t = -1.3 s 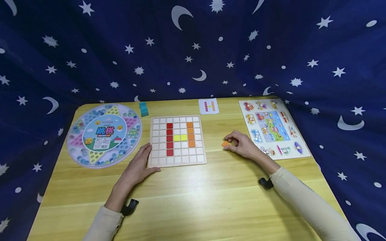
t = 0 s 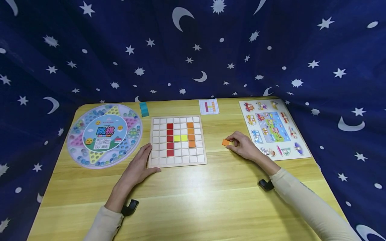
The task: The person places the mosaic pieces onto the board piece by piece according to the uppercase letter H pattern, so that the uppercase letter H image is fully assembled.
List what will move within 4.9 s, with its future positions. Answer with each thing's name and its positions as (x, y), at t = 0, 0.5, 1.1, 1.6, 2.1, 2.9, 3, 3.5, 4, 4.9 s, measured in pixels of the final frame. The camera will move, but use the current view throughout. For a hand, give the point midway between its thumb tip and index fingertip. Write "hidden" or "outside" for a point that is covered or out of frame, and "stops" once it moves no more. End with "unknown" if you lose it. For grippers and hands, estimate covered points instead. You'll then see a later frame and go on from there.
orange square mosaic tile: (226, 143) (225, 143) (224, 143) (217, 141) (202, 142) (193, 149) stops
right hand: (231, 145) (231, 145) (230, 144) (222, 142) (208, 144) (198, 151) stops

